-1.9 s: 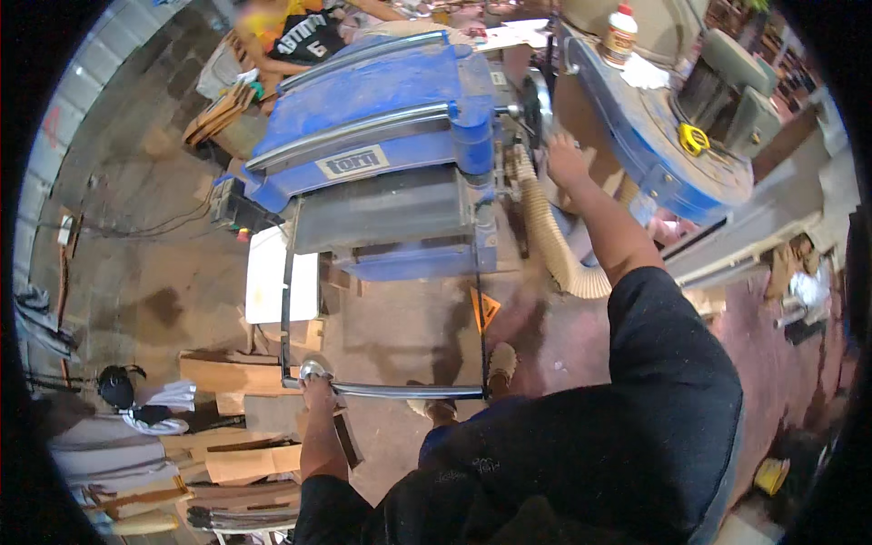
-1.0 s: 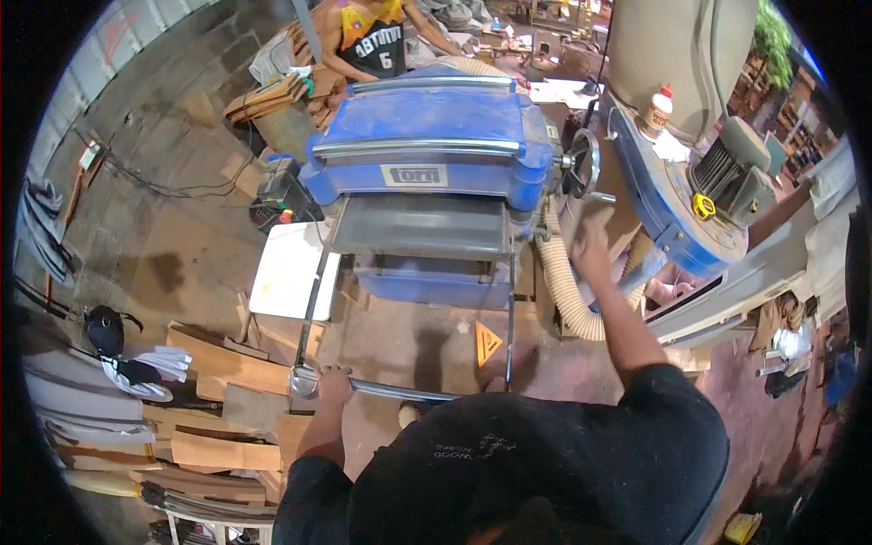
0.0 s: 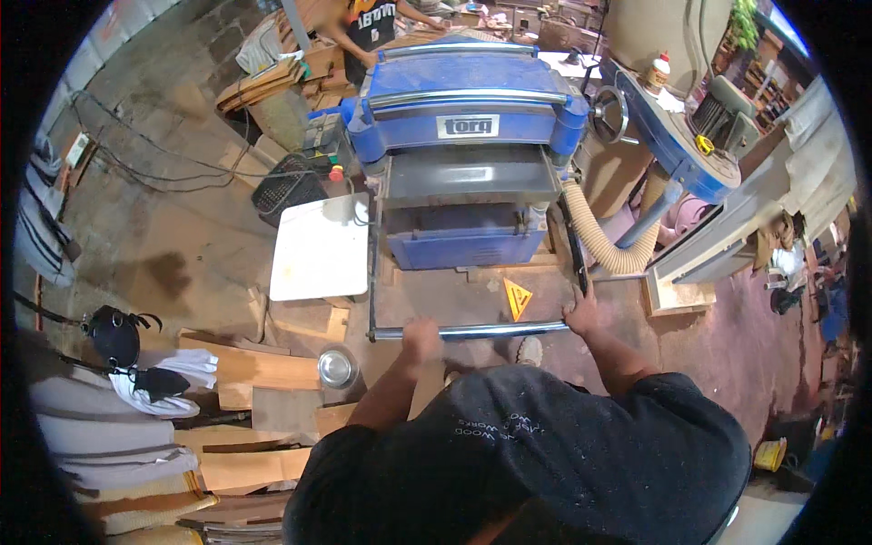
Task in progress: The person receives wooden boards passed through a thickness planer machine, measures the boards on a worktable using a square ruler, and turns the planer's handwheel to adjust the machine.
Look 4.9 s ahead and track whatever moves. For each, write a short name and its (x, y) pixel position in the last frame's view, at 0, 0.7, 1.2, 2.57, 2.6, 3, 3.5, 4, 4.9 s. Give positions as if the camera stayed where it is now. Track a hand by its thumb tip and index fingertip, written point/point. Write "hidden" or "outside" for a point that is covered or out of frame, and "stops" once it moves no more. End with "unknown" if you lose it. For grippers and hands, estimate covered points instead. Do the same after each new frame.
wide live-edge wooden slab: hidden (475, 14) (475, 14) (475, 14) (475, 14) (434, 67) (396, 131) (456, 206) (455, 221)
left hand: (434, 332)/(433, 330) (427, 332)/(428, 328) (426, 336)/(429, 330) (431, 335)/(431, 327) (431, 335)/(431, 326) (346, 275)/(338, 274) (313, 194)/(325, 203) (356, 263)/(347, 271) (377, 307)/(381, 304)
right hand: (565, 308)/(577, 284) (563, 286)/(574, 259) (557, 261)/(566, 233) (527, 138)/(527, 147) (526, 116)/(523, 130) (502, 91)/(496, 99) (528, 199)/(523, 197) (553, 261)/(557, 262) (567, 242)/(569, 260)

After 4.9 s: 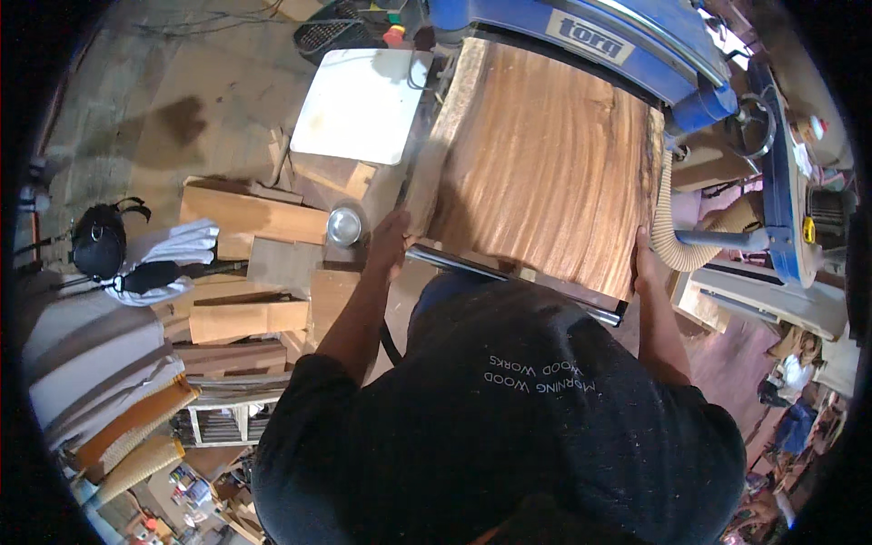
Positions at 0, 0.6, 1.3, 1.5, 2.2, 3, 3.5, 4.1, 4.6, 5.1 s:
wide live-edge wooden slab: (538, 166) (552, 149) (578, 120) (577, 115) (589, 77) stops
striped wooden board: hidden hidden (630, 13) (630, 13) (628, 5) (620, 126) (578, 197) (576, 209) (580, 201) (581, 197)
left hand: (405, 214)/(411, 207) (475, 220)/(476, 215) (475, 153)/(485, 148) (473, 140)/(486, 143) (472, 230)/(483, 222) (543, 128)/(554, 138) (499, 223)/(500, 208) (511, 223)/(517, 224) (500, 232)/(503, 231) (501, 231)/(499, 225)
right hand: (642, 228)/(631, 240) (616, 226)/(641, 211) (586, 204)/(584, 163) (579, 200)/(586, 153) (689, 64)/(675, 60) (638, 240)/(635, 226) (596, 297)/(587, 279) (608, 223)/(598, 234) (598, 262)/(588, 268) (596, 253)/(585, 261)

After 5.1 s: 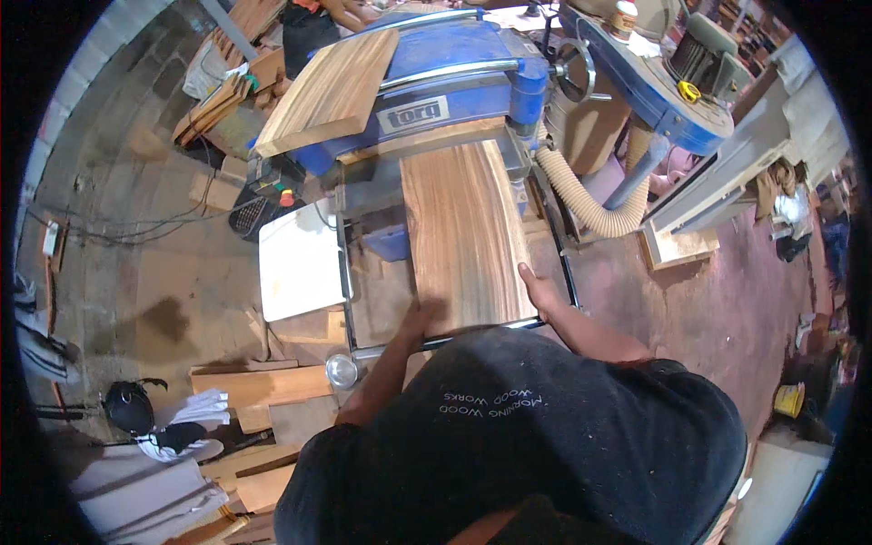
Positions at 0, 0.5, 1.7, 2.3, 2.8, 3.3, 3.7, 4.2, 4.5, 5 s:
striped wooden board: (466, 234) (461, 201) (451, 170) (427, 164) (430, 143) stops
striped wooden board with a pale edge: (328, 93) (328, 93) (328, 93) (328, 93) (326, 90) (371, 192) (419, 254) (447, 261) (455, 255) (446, 254)
left hand: (435, 300)/(435, 297) (430, 270)/(436, 274) (425, 221)/(427, 227) (402, 262)/(398, 255) (360, 288)/(366, 280) (313, 228)/(339, 223) (378, 295)/(387, 287) (400, 289)/(421, 292) (410, 276)/(428, 283) (408, 297)/(421, 301)
right hand: (521, 268)/(524, 281) (512, 218)/(516, 232) (486, 228)/(468, 198) (467, 208)/(449, 183) (358, 84)/(362, 93) (436, 252)/(437, 228) (475, 283)/(479, 286) (497, 285)/(501, 292) (502, 279)/(509, 290) (497, 280)/(507, 280)

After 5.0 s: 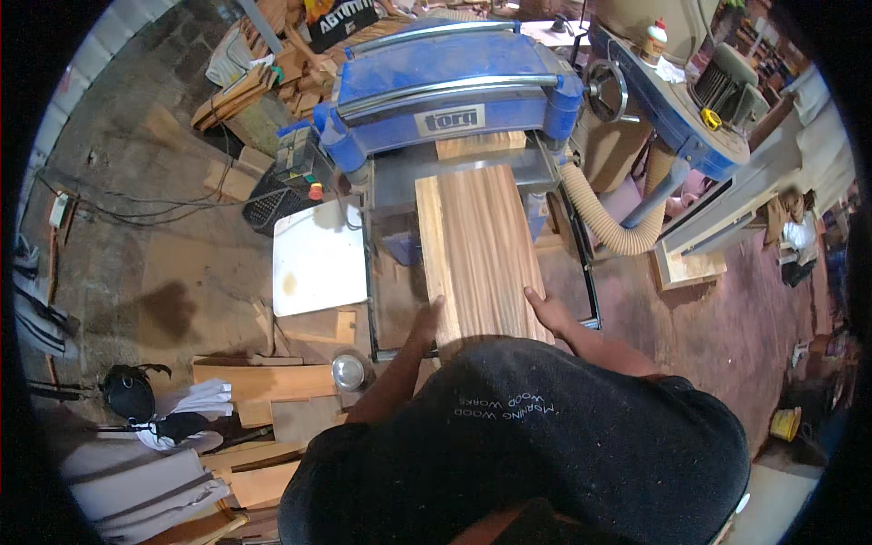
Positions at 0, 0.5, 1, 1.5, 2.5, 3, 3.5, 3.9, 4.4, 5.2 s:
striped wooden board with a pale edge: (480, 259) (485, 256) (485, 255) (486, 256) (486, 249) (484, 248) (484, 247) (487, 249) (490, 232) (485, 199)
left hand: (437, 298)/(448, 303) (446, 293)/(454, 301) (445, 292)/(450, 298) (443, 296)/(446, 299) (447, 290)/(449, 297) (441, 292)/(449, 300) (444, 291)/(454, 298) (447, 290)/(449, 296) (445, 282)/(454, 284) (446, 237)/(443, 243)
right hand: (527, 289)/(534, 290) (533, 289)/(540, 293) (532, 289)/(538, 294) (532, 289)/(538, 297) (533, 289)/(537, 296) (533, 287)/(535, 293) (534, 287)/(537, 296) (534, 288)/(538, 297) (535, 256)/(534, 270) (537, 230)/(534, 243)

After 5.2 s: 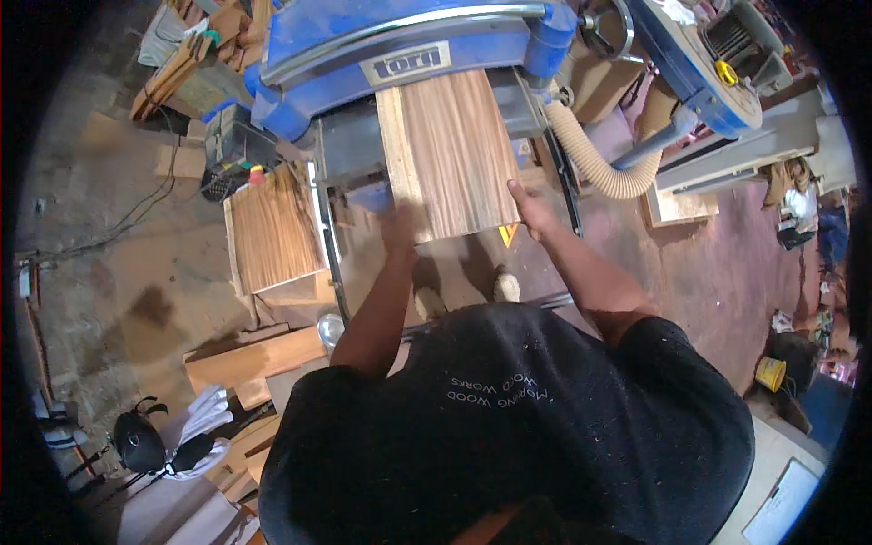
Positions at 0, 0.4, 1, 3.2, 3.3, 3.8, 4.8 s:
striped wooden board with a pale edge: (446, 155) (442, 144) (418, 115) (418, 115) (418, 115) (418, 115) hidden
orange combination square with steel ruler: hidden hidden hidden (309, 497) (258, 430) (287, 284) (275, 323)
left hand: (406, 204)/(404, 207) (399, 186)/(398, 196) (417, 254)/(416, 264) (408, 393)/(396, 381) (399, 383)/(388, 377) (427, 326)/(424, 324) (367, 359)/(363, 358)
right hand: (511, 183)/(509, 194) (501, 166)/(504, 178) (495, 241)/(496, 242) (387, 392)/(394, 379) (306, 357)/(319, 352) (305, 256)/(310, 249) (300, 294)/(300, 299)

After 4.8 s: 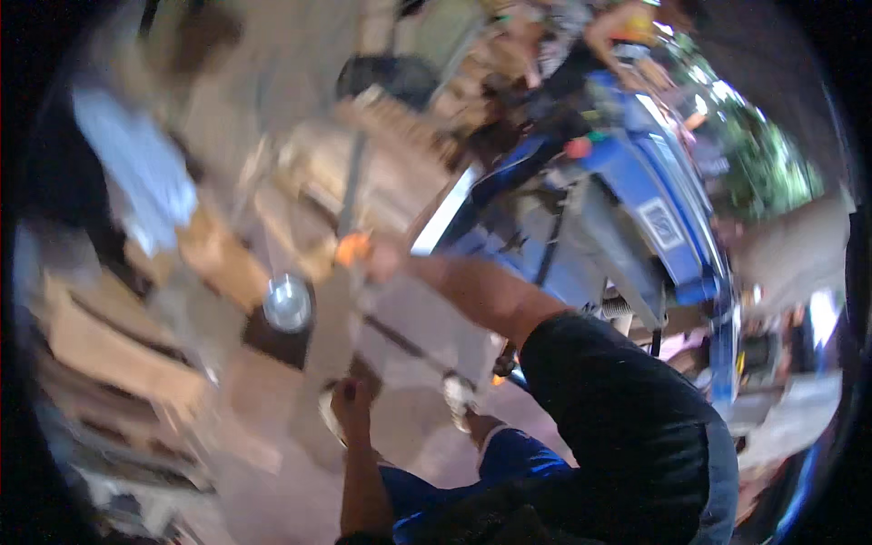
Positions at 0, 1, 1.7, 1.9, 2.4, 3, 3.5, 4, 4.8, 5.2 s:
orange combination square with steel ruler: (353, 234) outside outside outside hidden hidden hidden hidden hidden hidden
left hand: (370, 379)/(362, 373) (524, 508)/(525, 482) (545, 414)/(552, 385) (508, 387)/(511, 364) (496, 388)/(495, 371) (465, 376)/(464, 364) (480, 389)/(482, 381) (501, 383)/(504, 374) stops
right hand: (380, 243)/(369, 246) outside outside outside/(609, 540) (630, 457)/(636, 445) (611, 406)/(610, 399) (604, 405)/(604, 401) (602, 408)/(605, 404) stops

